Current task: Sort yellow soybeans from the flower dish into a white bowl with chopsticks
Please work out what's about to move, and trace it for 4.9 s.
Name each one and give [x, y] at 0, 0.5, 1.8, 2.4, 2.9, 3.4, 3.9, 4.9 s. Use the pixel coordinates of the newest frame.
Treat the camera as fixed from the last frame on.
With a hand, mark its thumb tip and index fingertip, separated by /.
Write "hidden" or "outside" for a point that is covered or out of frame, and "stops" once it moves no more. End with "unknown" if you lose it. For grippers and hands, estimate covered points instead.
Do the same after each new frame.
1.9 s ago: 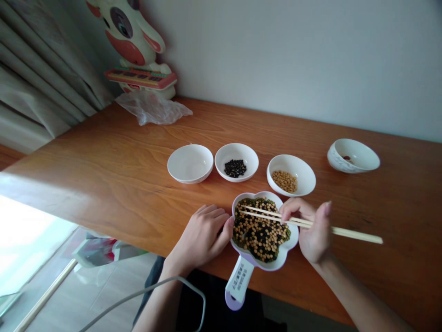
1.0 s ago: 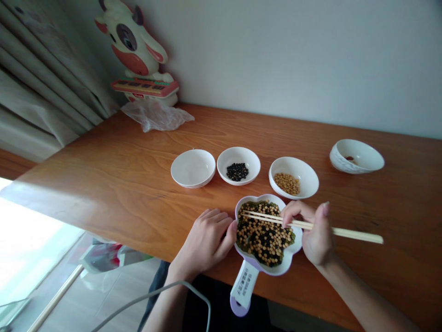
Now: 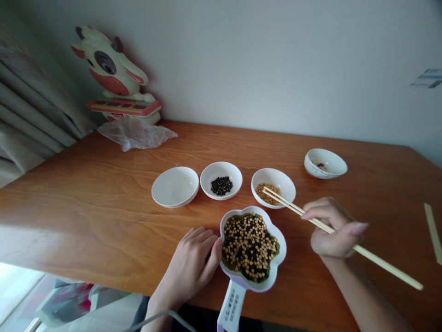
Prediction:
pair of wooden chopsticks: [325, 228] [312, 216] [293, 246] [292, 243] [291, 243] [289, 244] [289, 248] [335, 228]
right hand: [359, 227]/[301, 221] [335, 208]/[293, 213] [313, 224]/[277, 252] [316, 223]/[278, 251] [317, 224]/[277, 250] [311, 224]/[274, 251] [303, 227]/[272, 254] [392, 228]/[319, 230]

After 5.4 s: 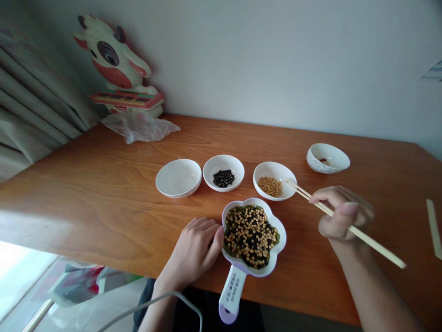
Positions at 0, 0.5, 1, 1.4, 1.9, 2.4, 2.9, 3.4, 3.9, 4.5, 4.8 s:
pair of wooden chopsticks: [331, 213] [331, 230] [312, 237] [310, 234] [308, 233] [305, 230] stops
right hand: [342, 205]/[310, 206] [377, 227]/[312, 229] [331, 228]/[291, 238] [323, 221]/[289, 237] [326, 218]/[287, 235] [326, 215]/[287, 235] [322, 212]/[286, 233] [326, 214]/[286, 233] [323, 213]/[285, 234] [323, 212]/[286, 233] [327, 214]/[287, 233]

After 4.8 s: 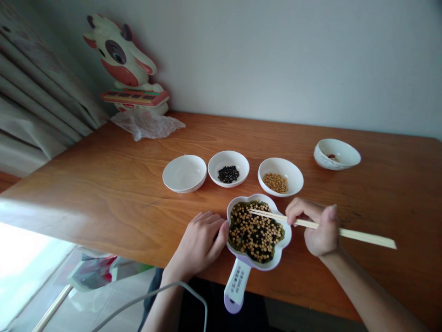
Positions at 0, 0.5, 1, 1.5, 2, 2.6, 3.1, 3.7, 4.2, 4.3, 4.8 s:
pair of wooden chopsticks: [312, 225] [312, 225] [312, 225] [312, 225] [311, 225] [337, 220] [367, 206] [336, 221] [322, 214] [322, 214] [316, 215]
right hand: [335, 209]/[293, 229] [332, 207]/[293, 230] [331, 208]/[291, 229] [330, 208]/[291, 229] [330, 207]/[291, 229] [379, 204]/[315, 221] outside/[361, 207] [373, 202]/[313, 224] [346, 190]/[305, 221] [345, 190]/[304, 220] [337, 191]/[300, 221]

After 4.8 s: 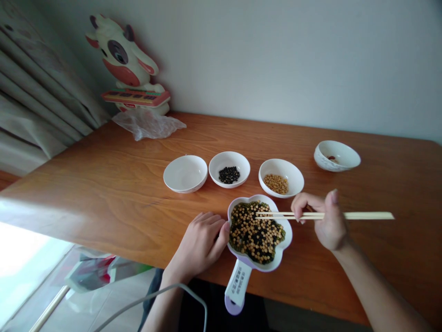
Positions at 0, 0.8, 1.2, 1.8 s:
pair of wooden chopsticks: [316, 216] [332, 214] [354, 212] [316, 219]
right hand: [337, 192]/[301, 222] [370, 194]/[314, 221] [423, 199]/[344, 214] [337, 201]/[298, 222]

